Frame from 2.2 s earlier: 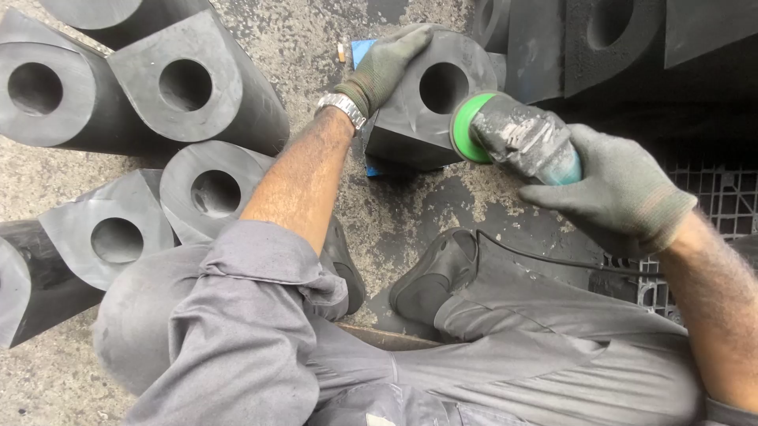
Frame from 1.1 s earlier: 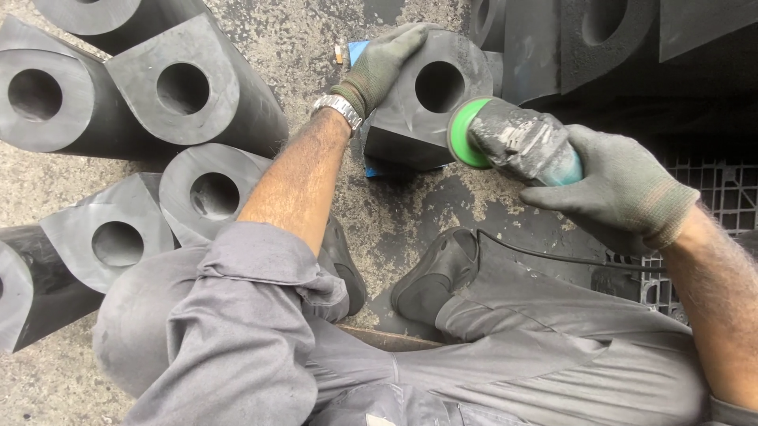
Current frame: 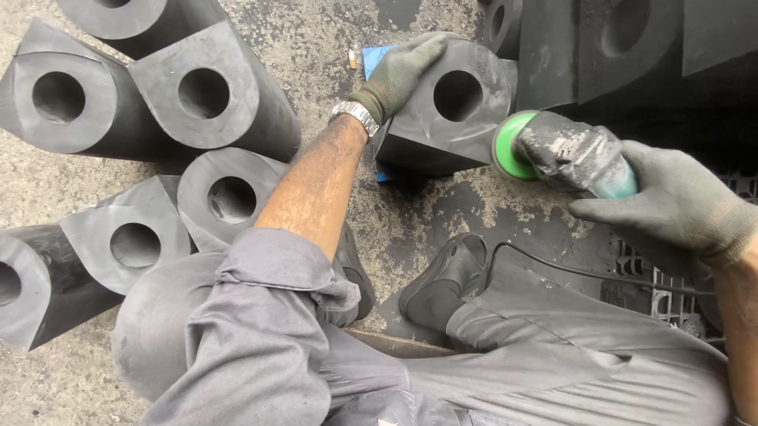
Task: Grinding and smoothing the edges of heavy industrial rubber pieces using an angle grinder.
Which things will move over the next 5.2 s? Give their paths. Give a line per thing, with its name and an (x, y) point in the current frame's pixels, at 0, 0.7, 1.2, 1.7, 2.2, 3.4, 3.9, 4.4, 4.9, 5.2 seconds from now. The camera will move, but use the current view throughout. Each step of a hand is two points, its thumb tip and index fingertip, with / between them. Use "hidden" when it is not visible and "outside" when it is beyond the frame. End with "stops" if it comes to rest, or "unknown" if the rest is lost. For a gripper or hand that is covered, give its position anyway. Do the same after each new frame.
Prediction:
angle grinder with green disc: (571, 156) (620, 106) (569, 130) (564, 134) (545, 154) (532, 166) (558, 162) (566, 152) (544, 148) (568, 145)
D-shaped black rubber block with hole: (445, 110) (443, 93) stops
left hand: (439, 41)/(448, 34) (596, 218)/(586, 196) (578, 218)/(572, 196) (567, 217)/(578, 196) (570, 229)/(579, 205) (586, 250)/(581, 230) (578, 259)/(573, 232) (582, 242)/(575, 217) (582, 239)/(573, 217) (583, 243)/(569, 221)
right hand: (578, 213)/(596, 167) (588, 143)/(605, 125) (547, 170)/(573, 148) (546, 177)/(575, 153) (538, 201)/(560, 170) (527, 209)/(542, 166) (544, 204)/(567, 168) (553, 199)/(577, 169) (534, 194)/(558, 157) (552, 190)/(573, 161)

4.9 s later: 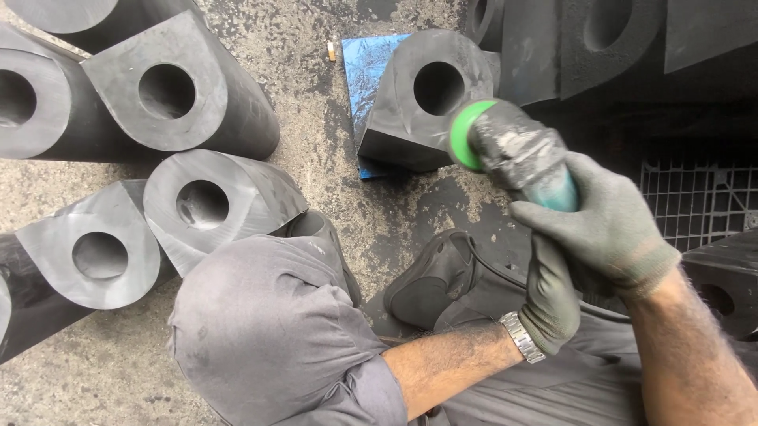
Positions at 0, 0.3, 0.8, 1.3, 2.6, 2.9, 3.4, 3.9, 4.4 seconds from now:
angle grinder with green disc: (526, 156) (550, 153) (525, 152) (504, 160) (535, 153) (532, 156) (545, 158) (524, 157) (495, 157)
right hand: (517, 211)/(541, 169) (535, 207)/(557, 174) (516, 205)/(540, 165) (500, 216)/(521, 166) (529, 211)/(557, 162) (527, 215)/(551, 162) (535, 214)/(564, 168) (523, 214)/(544, 165) (490, 211)/(511, 161)

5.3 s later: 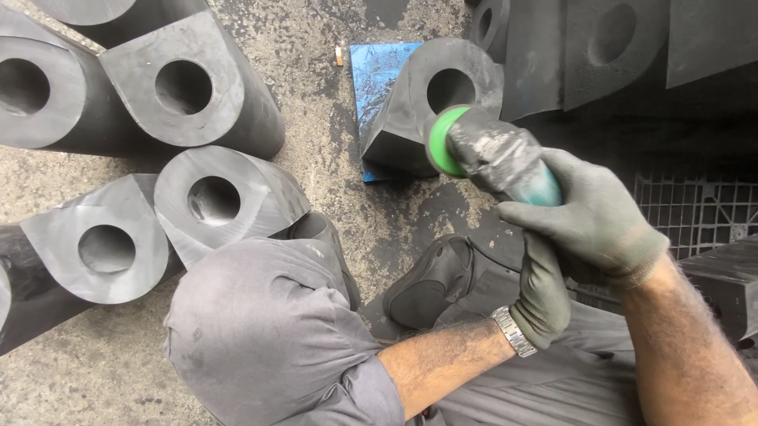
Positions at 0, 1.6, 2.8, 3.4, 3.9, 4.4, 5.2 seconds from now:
angle grinder with green disc: (501, 160) (644, 90) (598, 146) (594, 157) (579, 169) (536, 194) (638, 129)
D-shaped black rubber block with hole: (434, 106) (434, 106) (456, 126) (458, 127) (456, 126) (459, 124) (468, 130)
right hand: (506, 210)/(517, 162) (606, 166)/(614, 136) (587, 216)/(630, 146) (577, 227)/(612, 155) (579, 236)/(608, 165) (554, 255)/(571, 178) (609, 199)/(649, 137)

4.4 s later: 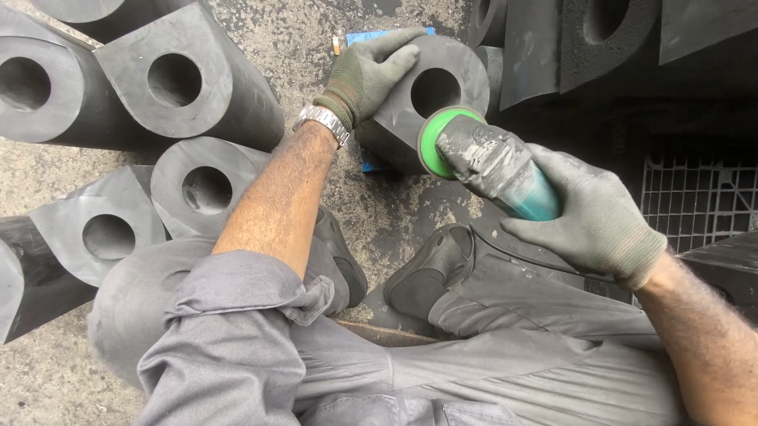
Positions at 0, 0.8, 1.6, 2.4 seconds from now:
angle grinder with green disc: (494, 164) (586, 94) (513, 143) (531, 131)
left hand: (414, 52)/(422, 30) (424, 70)/(410, 35) (429, 32)/(425, 44) (421, 29)/(420, 48)
right hand: (513, 222)/(527, 146) (563, 164)/(599, 101) (521, 206)/(542, 129) (535, 197)/(558, 126)

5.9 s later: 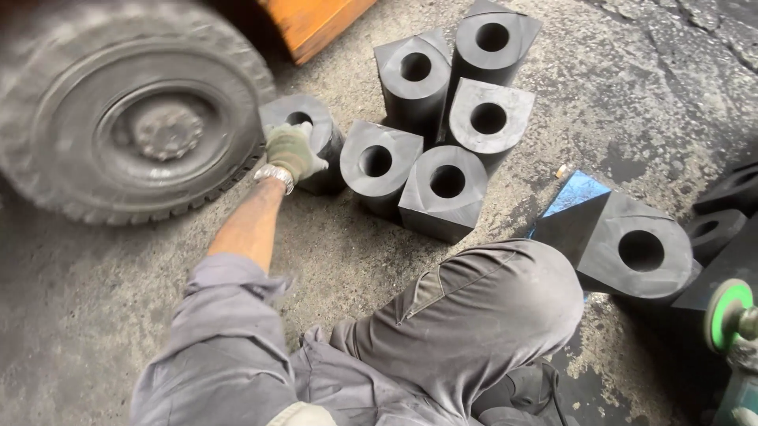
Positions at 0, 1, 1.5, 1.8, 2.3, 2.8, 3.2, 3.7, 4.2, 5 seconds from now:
angle grinder with green disc: hidden outside outside outside (747, 378) (709, 373) (709, 374) (692, 370) (672, 370) (689, 378)
D-shaped black rubber block with hole: (622, 248) (622, 248) (622, 248) (622, 248) (620, 285) (614, 287) stops
D-shaped black rubber block with hole: (302, 136) (321, 233) (321, 233) (321, 233) hidden hidden hidden hidden hidden hidden
left hand: (329, 163)/(304, 138) (673, 311)/(651, 285) outside outside (618, 274)/(614, 232) (626, 272)/(631, 246) (633, 265)/(629, 248) stops

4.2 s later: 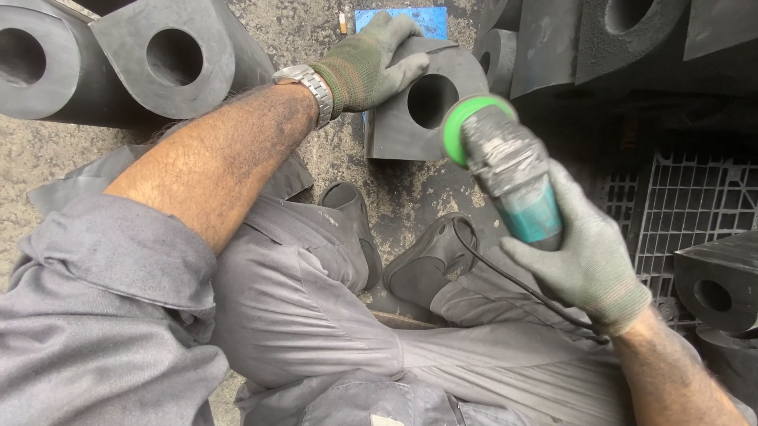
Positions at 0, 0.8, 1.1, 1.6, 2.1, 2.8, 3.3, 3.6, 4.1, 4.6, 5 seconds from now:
angle grinder with green disc: (507, 169) (527, 164) (498, 167) (491, 155) (528, 143) (511, 162) (506, 173) (521, 168) (521, 168) (539, 162) (520, 162)
left hand: (425, 63)/(414, 35) (425, 61)/(416, 37) (423, 58)/(418, 38) (411, 45)/(418, 31) (424, 70)/(387, 42) (418, 103)/(417, 16) (418, 97)/(420, 7) (417, 98)/(422, 8) (415, 96)/(420, 5) (433, 63)/(433, 15) (429, 55)/(432, 21)
right hand: (508, 241)/(544, 156) (517, 244)/(559, 159) (501, 241)/(537, 153) (495, 235)/(528, 146) (514, 224)/(556, 134) (509, 240)/(549, 154) (509, 251)/(542, 161) (518, 243)/(556, 159) (516, 246)/(555, 159) (522, 239)/(565, 155) (514, 244)/(551, 154)

